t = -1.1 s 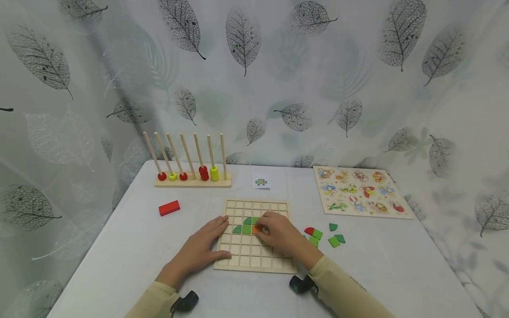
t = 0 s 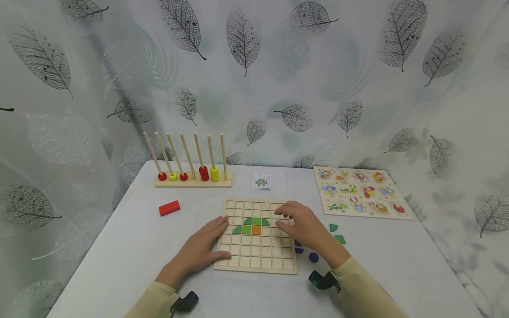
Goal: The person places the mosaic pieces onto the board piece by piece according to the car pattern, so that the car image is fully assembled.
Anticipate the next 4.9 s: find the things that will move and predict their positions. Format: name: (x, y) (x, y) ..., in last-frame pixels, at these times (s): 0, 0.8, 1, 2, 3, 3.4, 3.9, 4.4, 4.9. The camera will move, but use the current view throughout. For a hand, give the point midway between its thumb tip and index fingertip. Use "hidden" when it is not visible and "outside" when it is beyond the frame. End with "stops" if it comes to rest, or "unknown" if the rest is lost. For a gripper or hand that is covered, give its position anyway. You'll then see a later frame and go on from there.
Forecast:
red quarter-circle mosaic piece: (309, 231) (309, 231) (309, 231) (309, 231) (307, 227) (308, 226) (308, 223) (306, 220) (301, 219)
right hand: (277, 221) (297, 217) (302, 217) (312, 225) (308, 229) (308, 231) (307, 228) (305, 225) (300, 223)

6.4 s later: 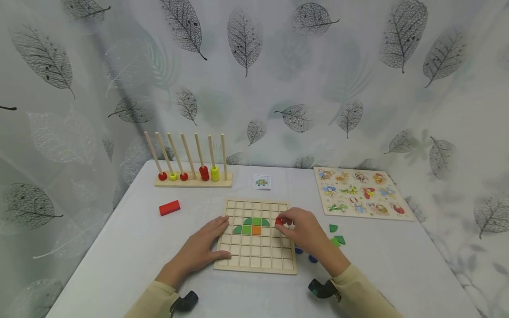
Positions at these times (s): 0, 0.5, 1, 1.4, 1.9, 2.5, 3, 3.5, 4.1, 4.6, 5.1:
red quarter-circle mosaic piece: (279, 222) (271, 224) (266, 228) stops
right hand: (278, 226) (271, 228) (266, 234) (265, 234) (266, 233) (268, 230) (278, 225) (292, 219) (311, 215) (330, 214) (336, 221)

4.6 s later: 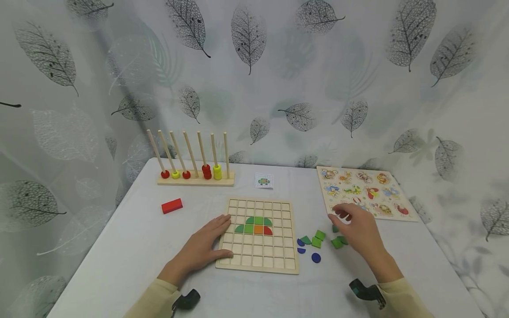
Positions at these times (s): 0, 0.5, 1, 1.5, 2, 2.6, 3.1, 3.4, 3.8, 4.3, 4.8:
dark green quarter-circle mosaic piece: (335, 229) (335, 229) (336, 229) (336, 227) (338, 225) (329, 216) (319, 215) (312, 215) (298, 217) (285, 223) (280, 226)
right hand: (334, 214) (339, 221) (338, 228) (339, 229) (341, 228) (332, 218) (321, 217) (314, 217) (300, 218) (286, 224) (280, 228)

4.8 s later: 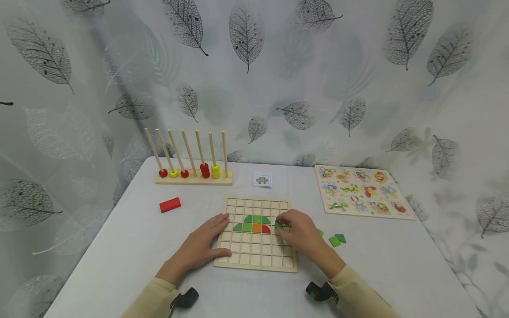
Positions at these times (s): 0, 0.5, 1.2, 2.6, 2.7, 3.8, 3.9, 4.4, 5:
dark green quarter-circle mosaic piece: (304, 238) (304, 238) (304, 238) (304, 238) (304, 238) (304, 237) (303, 237) (303, 235) (301, 227)
right hand: (278, 227) (276, 230) (277, 230) (314, 217) (314, 219) (307, 240) (307, 240) (305, 238) (303, 231)

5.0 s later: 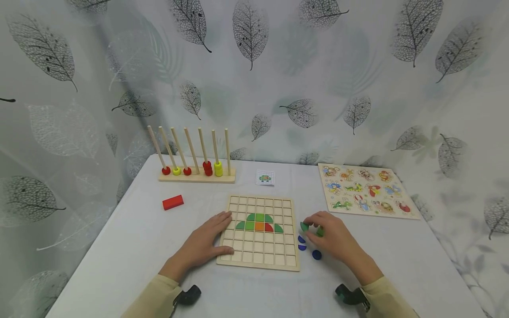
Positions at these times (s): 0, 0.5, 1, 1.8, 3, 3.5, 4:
dark green quarter-circle mosaic piece: (305, 226) (296, 225) (284, 223) (266, 223) (241, 231) stops
right hand: (306, 230) (298, 228) (286, 227) (268, 226) (242, 233) stops

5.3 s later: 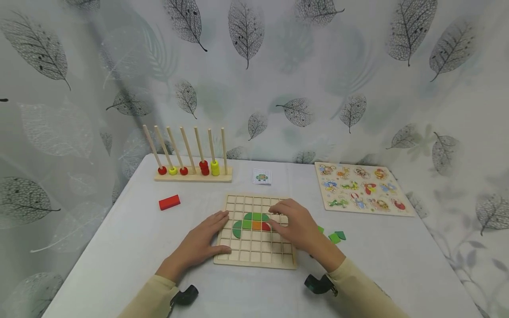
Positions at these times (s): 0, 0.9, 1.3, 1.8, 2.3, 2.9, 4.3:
light green square mosaic piece: (321, 230) (321, 230) (321, 230) (318, 229) (318, 228) (317, 225) (273, 220)
right hand: (270, 218) (318, 218) (323, 224) (322, 229) (321, 230) (320, 226) (275, 222)

